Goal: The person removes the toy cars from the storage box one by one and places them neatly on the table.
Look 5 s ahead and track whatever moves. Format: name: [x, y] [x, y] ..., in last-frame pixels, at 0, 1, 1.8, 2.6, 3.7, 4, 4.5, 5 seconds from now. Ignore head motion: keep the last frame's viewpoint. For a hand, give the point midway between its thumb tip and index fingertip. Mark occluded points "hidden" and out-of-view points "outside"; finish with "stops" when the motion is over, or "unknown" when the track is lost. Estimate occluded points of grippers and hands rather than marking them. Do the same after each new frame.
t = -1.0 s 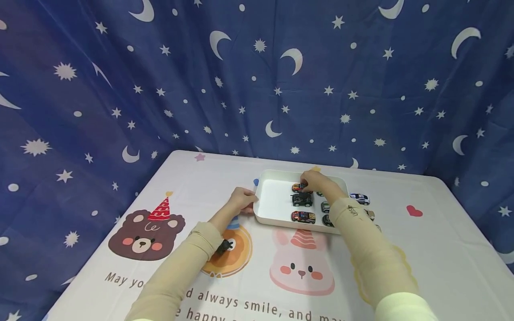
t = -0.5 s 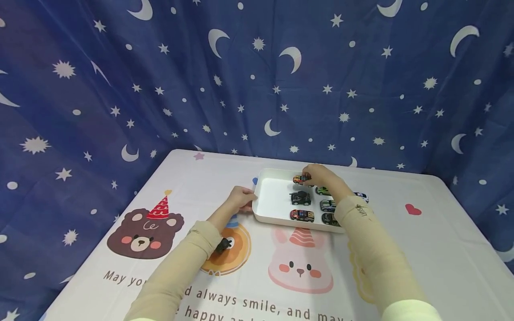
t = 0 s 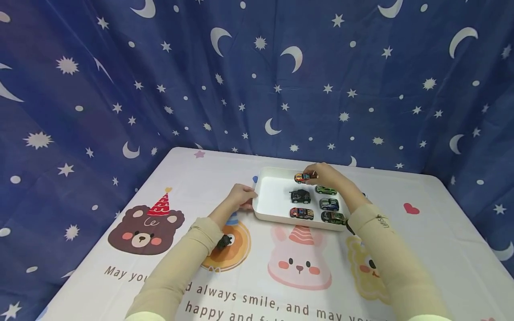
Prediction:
orange toy car: [304, 177] [339, 182] [366, 191] [382, 198] stops
right hand: [303, 180] [337, 184] [365, 193] [381, 200] [377, 202] [375, 197] [360, 189] [337, 189]

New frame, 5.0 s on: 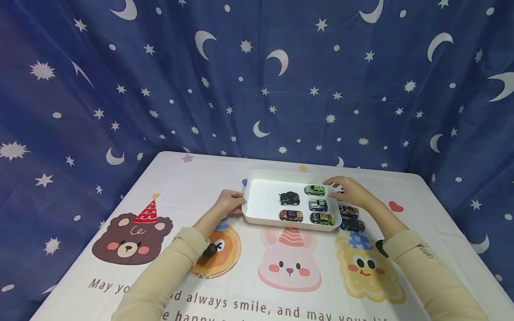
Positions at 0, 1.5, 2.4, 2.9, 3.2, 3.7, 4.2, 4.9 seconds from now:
black toy car: [289, 198] [288, 197] [287, 197] [289, 195] [291, 193] [303, 194] [315, 194] [340, 201]
right hand: [325, 190] [287, 199] [287, 198] [287, 196] [290, 196] [301, 197] [315, 196] [338, 203]

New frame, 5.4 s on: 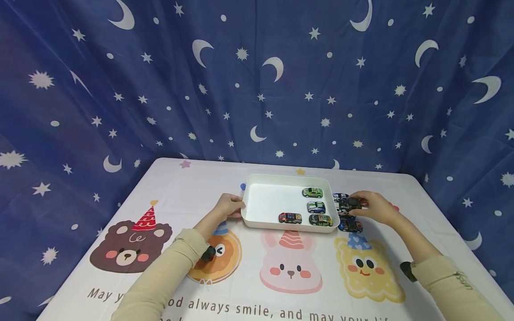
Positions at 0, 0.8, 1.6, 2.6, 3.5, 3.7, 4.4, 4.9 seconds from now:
black toy car: [350, 204] [368, 210] [368, 212] stops
right hand: [348, 206] [367, 212] [367, 213] [357, 201] [321, 200] [313, 201] [291, 211] [286, 218]

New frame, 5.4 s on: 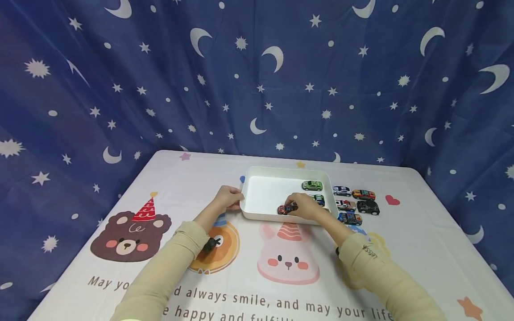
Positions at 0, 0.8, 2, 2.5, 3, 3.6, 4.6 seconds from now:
red toy car: [287, 209] [289, 207] [303, 199] [317, 196] [343, 202] [369, 213] [372, 219]
right hand: [286, 211] [286, 209] [301, 202] [318, 197] [341, 205] [366, 217] [371, 223]

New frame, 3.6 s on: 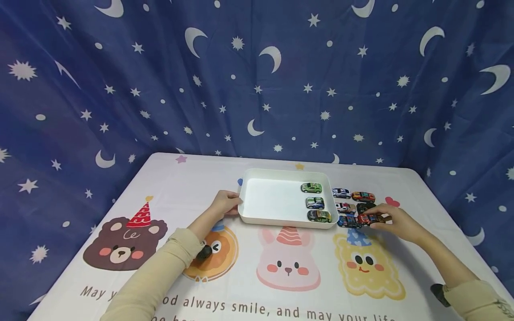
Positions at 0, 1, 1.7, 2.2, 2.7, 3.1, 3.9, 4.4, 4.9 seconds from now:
light green toy car: [311, 187] [311, 187] [311, 187] [311, 187] [310, 188] [310, 187] [313, 181] [324, 182] [341, 186]
right hand: [366, 220] [371, 226] [368, 211] [340, 192] [312, 184] [310, 188] [312, 180] [324, 182] [342, 185]

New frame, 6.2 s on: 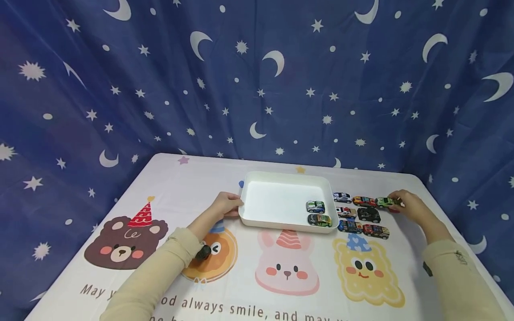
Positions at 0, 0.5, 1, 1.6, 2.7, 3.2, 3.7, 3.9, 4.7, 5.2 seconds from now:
white, blue and green toy car: [316, 207] [316, 207] [316, 207] [316, 207] [315, 205] [317, 202] [328, 198] [333, 199] [360, 203] [377, 205]
right hand: [388, 203] [391, 206] [379, 197] [335, 193] [316, 207] [318, 202] [330, 199] [335, 200] [360, 203] [378, 206]

